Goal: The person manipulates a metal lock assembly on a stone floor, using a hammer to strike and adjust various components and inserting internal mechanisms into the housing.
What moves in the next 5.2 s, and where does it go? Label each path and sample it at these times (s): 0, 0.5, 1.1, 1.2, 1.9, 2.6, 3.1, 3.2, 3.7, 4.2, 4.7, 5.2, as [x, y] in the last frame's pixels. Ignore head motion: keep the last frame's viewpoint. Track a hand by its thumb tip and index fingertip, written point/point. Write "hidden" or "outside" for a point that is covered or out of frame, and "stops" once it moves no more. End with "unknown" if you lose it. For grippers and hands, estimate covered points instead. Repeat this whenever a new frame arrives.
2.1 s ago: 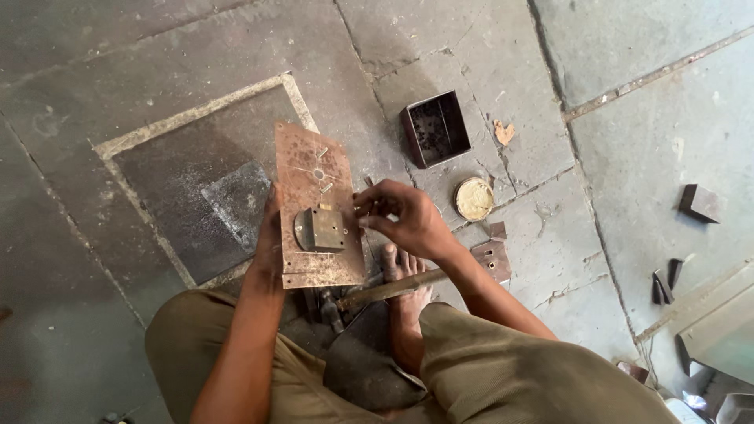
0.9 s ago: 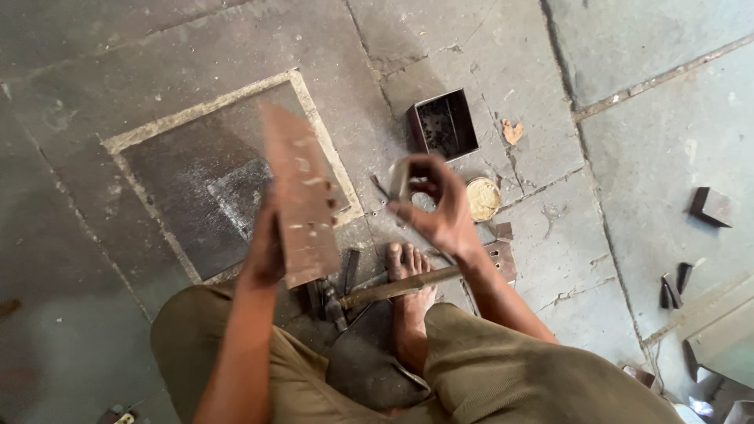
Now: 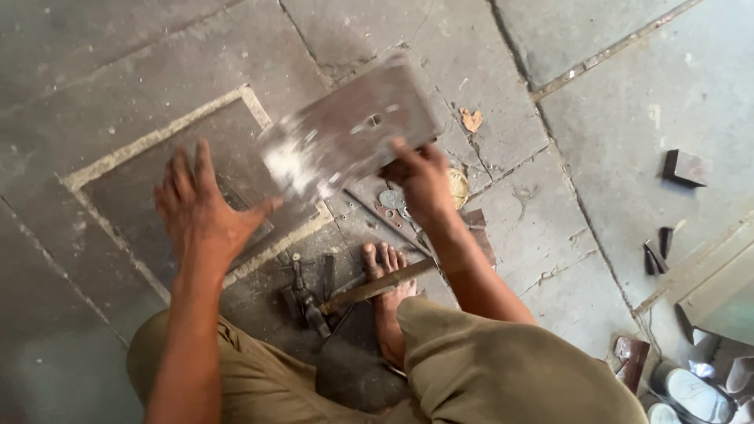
rusty rectangular lock plate: [351, 130] [390, 118] [391, 138] [392, 136] [375, 129] [371, 132] [282, 172] [286, 176] [273, 194] [294, 138] [281, 175] [282, 174]
wooden-handled ball-peen hammer: [359, 293] [359, 293] [344, 255] [342, 260] [310, 284] [310, 284] [310, 284] [310, 284] [310, 284] [310, 284] [310, 284] [316, 303]
square steel anvil block: [232, 194] [216, 179] [220, 169] stops
long thin steel punch: hidden [323, 303] [323, 303] [323, 303] [323, 303] [325, 306] outside [15, 222] [157, 161] outside [154, 185] [186, 195]
left hand: [284, 206]/[204, 136] [275, 198]/[237, 128] [334, 295]/[339, 286] [338, 315]/[342, 307] [244, 168]/[228, 159] [325, 322]/[317, 320] [101, 217]/[97, 206] [116, 214]/[125, 201] [210, 209]/[215, 191] [70, 193]/[49, 193] [216, 185]/[220, 178] [233, 188]/[230, 184]
right hand: [399, 142]/[389, 141] [436, 138]/[432, 136] [438, 158]/[436, 159] [438, 158]/[436, 158] [425, 151]/[419, 145] [424, 149]/[416, 144] [334, 178]/[334, 179] [339, 179]/[340, 183] [331, 187]/[340, 198] [344, 155]/[340, 158] [319, 177]/[318, 176] [354, 276]/[353, 263]

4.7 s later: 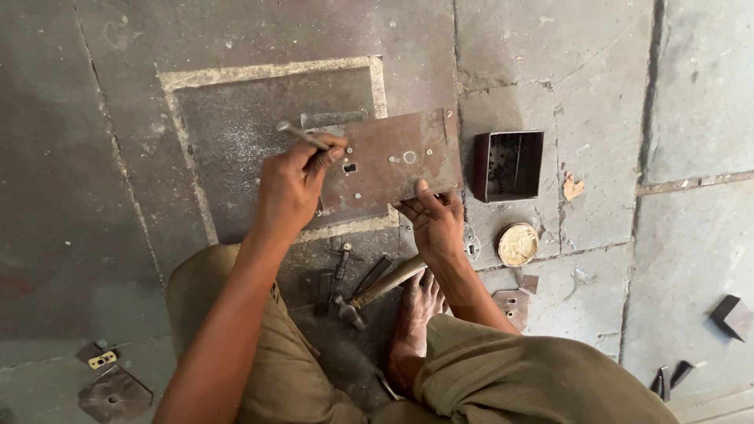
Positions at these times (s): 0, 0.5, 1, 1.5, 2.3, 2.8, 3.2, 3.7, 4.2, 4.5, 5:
rusty rectangular lock plate: [386, 164] [387, 163] [387, 163] [387, 163] [387, 163] [391, 154] [392, 147] [386, 150] [382, 156] [377, 175] [377, 175]
wooden-handled ball-peen hammer: [379, 289] [380, 304] [485, 250] [537, 201] [403, 246] [377, 293] [377, 293] [377, 293] [377, 293] [374, 291] outside
long thin steel punch: [311, 139] [337, 157] [347, 163] [341, 155] [344, 156] [338, 159] [278, 138] [328, 150] [327, 147] [334, 148] [342, 160]
left hand: [334, 152]/[339, 146] [349, 162]/[348, 157] [355, 166]/[349, 158] [353, 165]/[345, 151] [354, 162]/[351, 151] [354, 159]/[349, 155] [319, 136]/[323, 129] [347, 155]/[346, 147] [344, 155]/[344, 149] [346, 156]/[343, 149] [343, 164]/[348, 150]
right hand: [424, 181]/[422, 179] [407, 286]/[411, 273] [492, 265]/[514, 247] [524, 228]/[540, 220] [440, 298]/[436, 274] [435, 177]/[434, 171] [431, 170]/[435, 178] [425, 174]/[431, 183] [423, 172]/[422, 178] [390, 292]/[403, 289] [563, 258]/[552, 256]

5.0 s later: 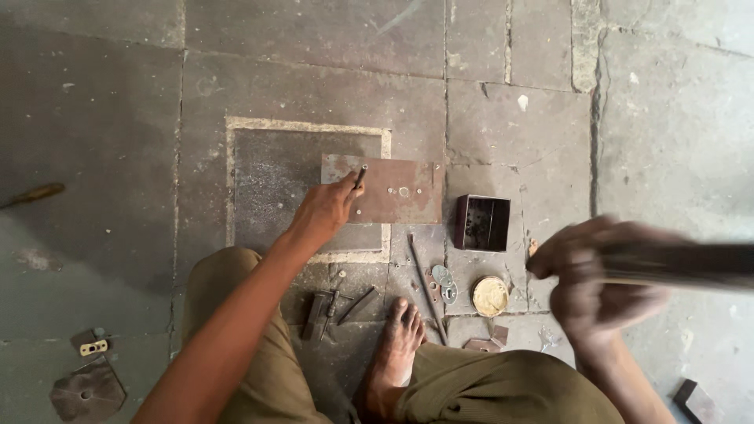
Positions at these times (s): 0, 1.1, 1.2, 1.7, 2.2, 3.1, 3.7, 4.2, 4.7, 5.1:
rusty rectangular lock plate: [384, 190] [384, 190] [384, 190] [404, 250] [386, 208] [375, 177] stops
wooden-handled ball-peen hammer: [672, 265] [417, 241] [391, 291] [388, 312] [388, 312] [388, 312] [387, 299] [493, 197] [413, 187] [570, 166]
long thin steel punch: [359, 179] [359, 185] [349, 200] [364, 250] [356, 221] [321, 262] stops
short flat steel chisel: [357, 305] [357, 305] [357, 305] hidden hidden hidden [316, 172] [340, 165] [340, 166] [351, 174]
left hand: [355, 191]/[359, 182] [358, 193]/[359, 183] [354, 206]/[356, 203] [363, 257]/[377, 235] [352, 222]/[361, 207] [366, 313]/[365, 315] [329, 186]/[326, 185] [343, 173]/[340, 167] [345, 178]/[341, 172] [353, 188]/[348, 176]
right hand: [521, 258]/[514, 261] [434, 290]/[436, 282] [407, 329]/[409, 320] [409, 238]/[407, 223] [412, 204]/[408, 197] [395, 210]/[367, 196] [402, 305]/[409, 298] [491, 252]/[499, 239] [425, 240]/[442, 240] [496, 214]/[503, 219]

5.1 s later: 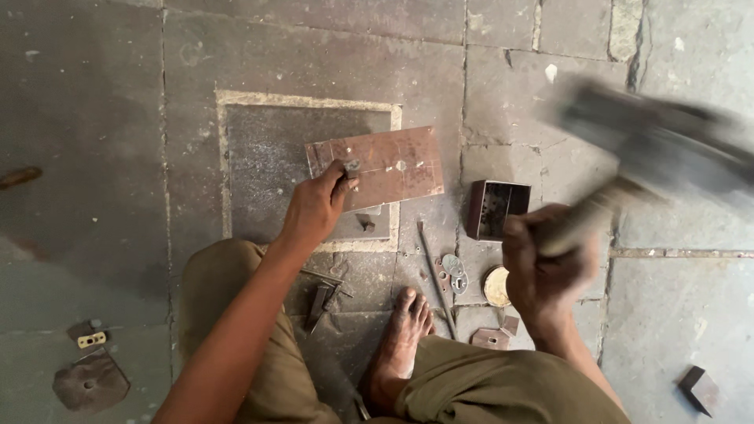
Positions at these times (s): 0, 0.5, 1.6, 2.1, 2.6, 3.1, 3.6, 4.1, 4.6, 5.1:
rusty rectangular lock plate: [376, 170] [376, 170] [378, 172] [378, 170] [388, 122] [331, 118] [330, 123] [331, 125] [328, 127] [325, 127]
wooden-handled ball-peen hammer: [613, 194] [440, 199] [388, 190] [396, 196] [474, 201] [437, 191] [376, 151] [366, 178] [361, 167] [349, 163]
short flat steel chisel: [350, 170] [338, 218] [352, 282] stops
left hand: [352, 183]/[347, 171] [336, 227]/[330, 224] [360, 220]/[338, 138] [358, 225]/[338, 137] [357, 133]/[353, 132] [340, 170]/[333, 168] [341, 171]/[333, 177] [344, 171]/[339, 171] [325, 139]/[328, 138] [324, 142]/[326, 141]
right hand: [511, 226]/[518, 230] [437, 251]/[455, 256] [415, 239]/[422, 244] [421, 232]/[427, 238] [458, 244]/[470, 248] [442, 236]/[456, 229] [402, 217]/[408, 182] [398, 225]/[394, 196] [397, 227]/[396, 193] [390, 216]/[388, 185]

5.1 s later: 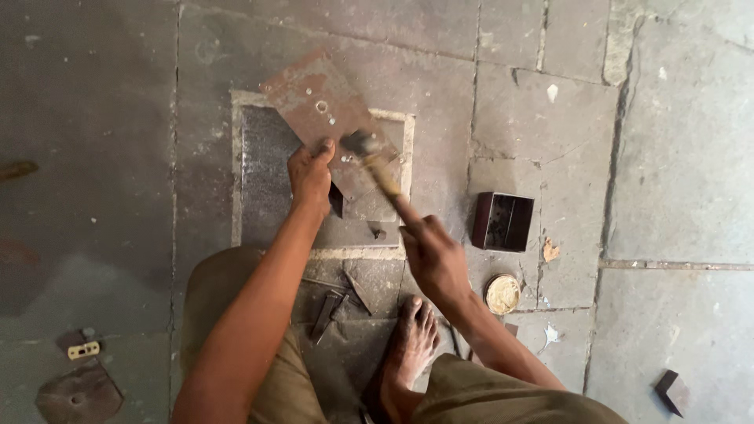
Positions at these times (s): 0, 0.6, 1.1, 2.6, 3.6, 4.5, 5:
rusty rectangular lock plate: [332, 127] [329, 133] [330, 134] [324, 125] [298, 90] [333, 156] [327, 154]
wooden-handled ball-peen hammer: [384, 178] [420, 153] [411, 166] [389, 176] hidden [435, 274] [403, 208]
short hollow metal tube: [378, 232] [378, 232] [378, 232] [378, 232] [365, 190] hidden hidden
left hand: [331, 143]/[331, 141] [325, 148]/[325, 144] [326, 150]/[324, 146] [328, 142]/[328, 142] [297, 124]/[290, 125] [335, 183]/[330, 185] [335, 185]/[331, 185]
right hand: [405, 227]/[406, 195] [430, 218]/[437, 180] [426, 215]/[425, 188] [407, 227]/[412, 191] [365, 202]/[365, 194] [436, 303]/[454, 272] [405, 245]/[412, 203]

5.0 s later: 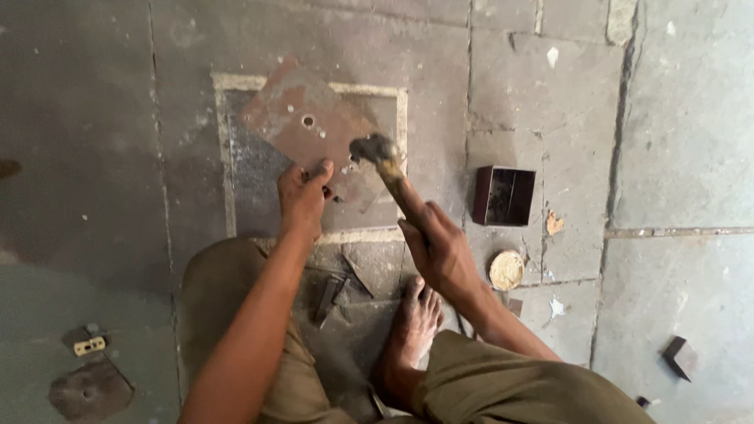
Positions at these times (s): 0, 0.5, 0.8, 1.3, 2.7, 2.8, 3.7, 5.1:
rusty rectangular lock plate: [320, 134] [322, 130] [322, 139] [316, 142] [316, 139] [306, 121] [303, 133] [367, 140]
wooden-handled ball-peen hammer: [396, 184] [391, 183] [381, 198] [430, 173] [400, 182] [416, 175] [399, 148] [434, 213]
left hand: [330, 165]/[326, 166] [330, 162]/[327, 162] [330, 162]/[327, 170] [319, 169]/[317, 169] [319, 162]/[316, 163] [308, 149]/[306, 152] [315, 153]/[314, 155] [368, 180]/[358, 133]
right hand: [401, 222]/[405, 178] [397, 221]/[396, 180] [394, 234]/[387, 194] [432, 214]/[445, 169] [407, 220]/[412, 176] [421, 214]/[429, 172] [404, 187]/[412, 135] [435, 246]/[443, 206]

